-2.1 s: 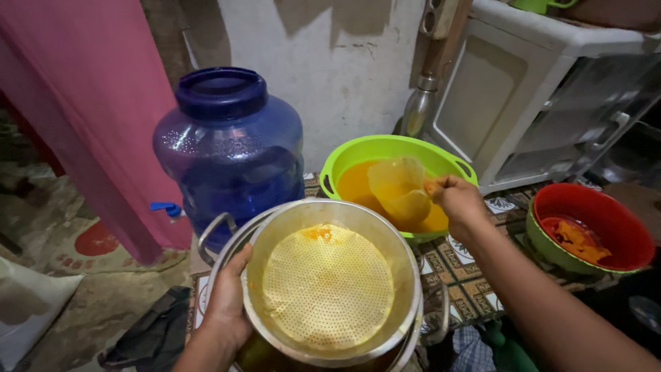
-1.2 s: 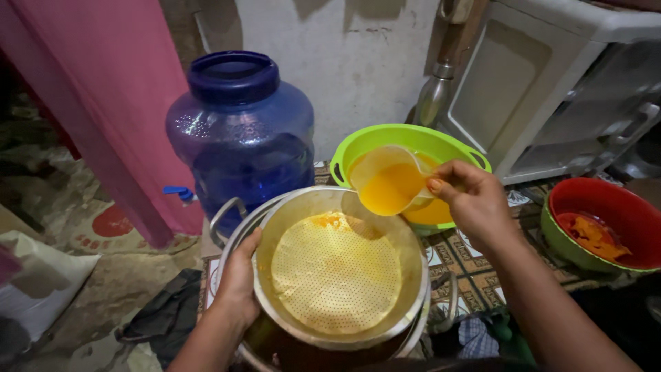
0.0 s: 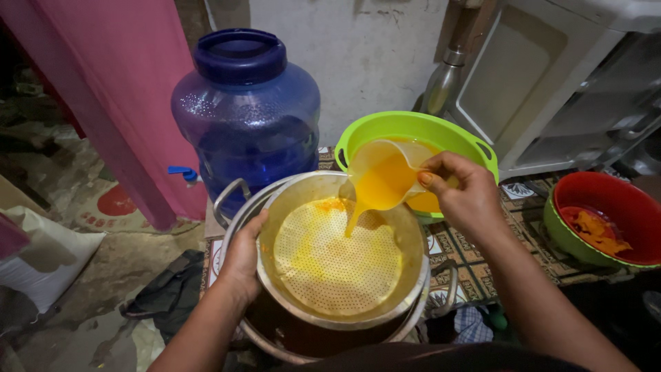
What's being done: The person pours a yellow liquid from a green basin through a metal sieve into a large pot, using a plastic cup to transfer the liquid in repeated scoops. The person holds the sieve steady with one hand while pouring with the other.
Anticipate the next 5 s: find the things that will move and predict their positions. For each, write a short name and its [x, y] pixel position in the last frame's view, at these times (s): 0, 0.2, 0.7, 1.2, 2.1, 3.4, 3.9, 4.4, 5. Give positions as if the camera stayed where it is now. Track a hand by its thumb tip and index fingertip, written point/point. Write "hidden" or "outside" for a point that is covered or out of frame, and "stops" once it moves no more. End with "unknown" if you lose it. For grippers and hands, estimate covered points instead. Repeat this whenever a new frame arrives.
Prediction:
right hand: [423, 179]/[420, 172] [421, 178]/[418, 173] [418, 180]/[416, 175] [416, 181]/[417, 175] [417, 183]/[414, 178] [410, 187]/[413, 181] [402, 190]/[405, 183] [403, 195]/[405, 188] [401, 202]/[404, 197]

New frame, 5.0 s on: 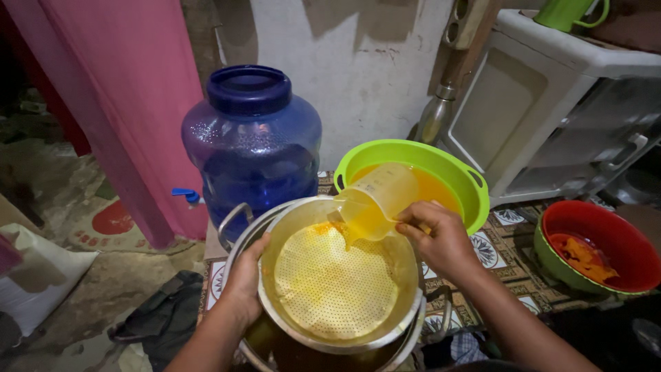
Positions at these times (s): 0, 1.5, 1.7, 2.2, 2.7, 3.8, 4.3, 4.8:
clear plastic measuring cup: [376, 202] [431, 194] [428, 194] [403, 200] [403, 187] [383, 196] stops
right hand: [399, 228]/[402, 223] [444, 206]/[438, 203] [437, 212]/[432, 209] [422, 207]/[424, 206] [434, 188]/[433, 187] [418, 203]/[417, 198] [416, 207]/[413, 203] [413, 207]/[409, 201]

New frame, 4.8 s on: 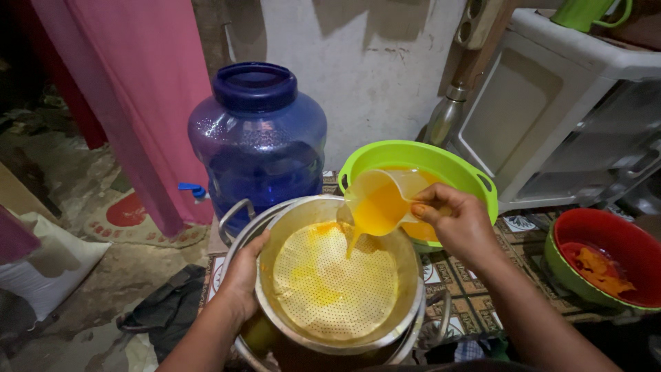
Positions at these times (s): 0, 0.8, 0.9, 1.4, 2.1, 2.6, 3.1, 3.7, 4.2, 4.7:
right hand: [415, 209]/[412, 203] [414, 210]/[410, 207] [414, 211]/[409, 208] [412, 212]/[408, 207] [412, 216]/[408, 210] [412, 218]/[407, 215] [407, 218]/[407, 212] [407, 223]/[406, 218] stops

